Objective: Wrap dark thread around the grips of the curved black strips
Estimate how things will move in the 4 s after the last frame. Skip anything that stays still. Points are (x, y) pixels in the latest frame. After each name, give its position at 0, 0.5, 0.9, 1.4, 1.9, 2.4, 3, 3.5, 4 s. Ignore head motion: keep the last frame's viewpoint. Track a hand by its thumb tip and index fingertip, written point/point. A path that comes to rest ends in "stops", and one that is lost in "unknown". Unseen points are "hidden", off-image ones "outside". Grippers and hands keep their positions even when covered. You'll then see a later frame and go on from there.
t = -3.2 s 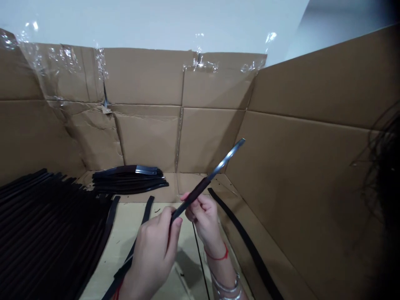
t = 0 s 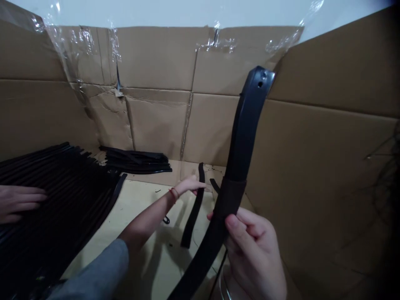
curved black strip with thread-wrapped grip: (223, 221) (208, 205) (200, 197) (171, 181) (174, 179) (176, 182) (175, 173) (177, 174) (166, 183)
dark thread: (219, 271) (210, 245) (205, 230) (176, 221) (174, 224) (180, 226) (176, 222) (176, 226) (174, 230)

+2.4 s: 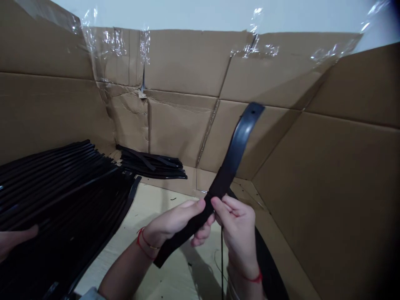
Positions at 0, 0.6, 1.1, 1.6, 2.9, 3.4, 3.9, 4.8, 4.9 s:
curved black strip with thread-wrapped grip: (211, 200) (210, 190) (213, 191) (198, 200) (167, 174) (173, 180) (164, 190) (176, 242) (172, 244)
dark thread: (222, 258) (217, 252) (217, 258) (216, 262) hidden hidden (177, 263) outside outside
left hand: (206, 196)/(209, 219) (209, 198)/(206, 211) (208, 199)/(213, 200) (200, 189)/(201, 205) (160, 170)/(165, 196) (169, 177)/(167, 199) (162, 185)/(162, 207) (167, 246)/(183, 258) (178, 259)/(178, 248)
right hand: (209, 194)/(209, 208) (204, 192)/(202, 196) (208, 195)/(203, 193) (200, 193)/(196, 201) unknown

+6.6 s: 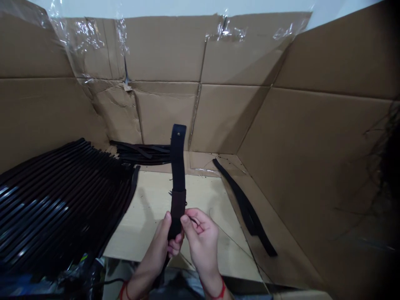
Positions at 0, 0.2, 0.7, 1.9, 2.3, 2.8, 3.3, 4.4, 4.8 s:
curved black strip with thread-wrapped grip: (177, 213) (178, 216) (184, 210) (187, 162) (188, 158) (187, 156) (188, 161) stops
dark thread: (193, 221) (195, 224) (200, 254) (201, 193) (197, 195) (203, 197) (202, 197) (197, 195) (198, 195)
left hand: (169, 212)/(177, 235) (170, 213)/(175, 240) (177, 210)/(178, 232) (191, 166)/(183, 174) (183, 160)/(181, 174) (183, 160)/(182, 172) (183, 160)/(185, 177) (183, 163)/(185, 179) (186, 164)/(190, 179)
right hand: (181, 214)/(182, 219) (182, 215)/(182, 221) (184, 213)/(176, 213) (192, 156)/(187, 157) (189, 159)/(182, 162) (189, 156)/(186, 163) (189, 157)/(185, 163) (190, 160)/(187, 166) (191, 161)/(183, 161)

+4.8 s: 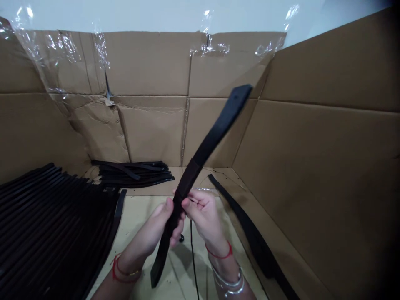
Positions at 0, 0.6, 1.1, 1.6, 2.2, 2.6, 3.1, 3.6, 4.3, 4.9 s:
curved black strip with thread-wrapped grip: (179, 197) (178, 200) (170, 203) (171, 202) (175, 205) (177, 203) (179, 198) (174, 203) (173, 201) (182, 202)
dark thread: (193, 254) (193, 257) (195, 259) (198, 264) (199, 273) (196, 264) (197, 253) (200, 253) (191, 255) (196, 265)
left hand: (174, 199)/(182, 217) (168, 200)/(175, 226) (166, 199)/(162, 226) (165, 203)/(167, 233) (164, 201)/(167, 233) (166, 199)/(177, 227) (173, 199)/(181, 209) (173, 209)/(175, 226) (168, 196)/(175, 220) (175, 210)/(185, 226)
right hand: (180, 199)/(171, 193) (180, 202)/(171, 195) (175, 203)/(173, 211) (172, 205)/(173, 220) (173, 211)/(173, 226) (181, 199)/(182, 217) (179, 194)/(179, 195) (181, 201)/(175, 205) (173, 205)/(169, 204) (179, 202)/(177, 207)

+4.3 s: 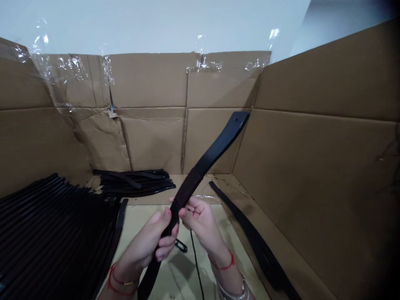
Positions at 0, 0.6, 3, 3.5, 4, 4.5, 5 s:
curved black strip with thread-wrapped grip: (176, 207) (185, 207) (186, 191) (192, 188) (188, 190) (183, 204) (174, 200)
dark thread: (196, 258) (200, 268) (187, 249) (191, 250) (202, 257) (203, 273) (192, 267)
left hand: (171, 202)/(178, 226) (178, 215)/(189, 231) unknown
right hand: (176, 210)/(172, 210) (182, 207)/(180, 213) (185, 190)/(185, 194) (190, 187)/(196, 199) (188, 189)/(186, 197) (187, 197)/(176, 198) (177, 198)/(171, 203)

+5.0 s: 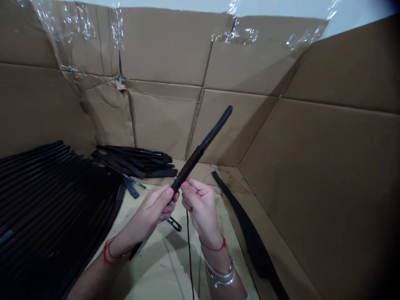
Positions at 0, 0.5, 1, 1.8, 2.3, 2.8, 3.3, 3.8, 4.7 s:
curved black strip with thread-wrapped grip: (177, 183) (177, 185) (175, 184) (176, 187) (176, 187) (182, 186) (189, 179) (191, 183) (188, 181)
dark thread: (189, 250) (187, 251) (188, 259) (191, 244) (186, 246) (192, 244) (200, 244) (203, 253) (196, 250)
left hand: (174, 187)/(176, 201) (172, 183)/(172, 202) (173, 181)/(175, 201) (172, 184)/(172, 214) (170, 184)/(174, 202) (175, 187)/(181, 208) (186, 196)/(181, 203) (185, 204)/(185, 219) (183, 195)/(179, 202)
right hand: (182, 182)/(174, 185) (179, 186)/(167, 179) (173, 183)/(173, 187) (182, 186)/(180, 192) (181, 183)/(171, 182) (189, 181)/(180, 182) (192, 180)/(185, 177) (193, 187)/(181, 180) (186, 184)/(180, 184)

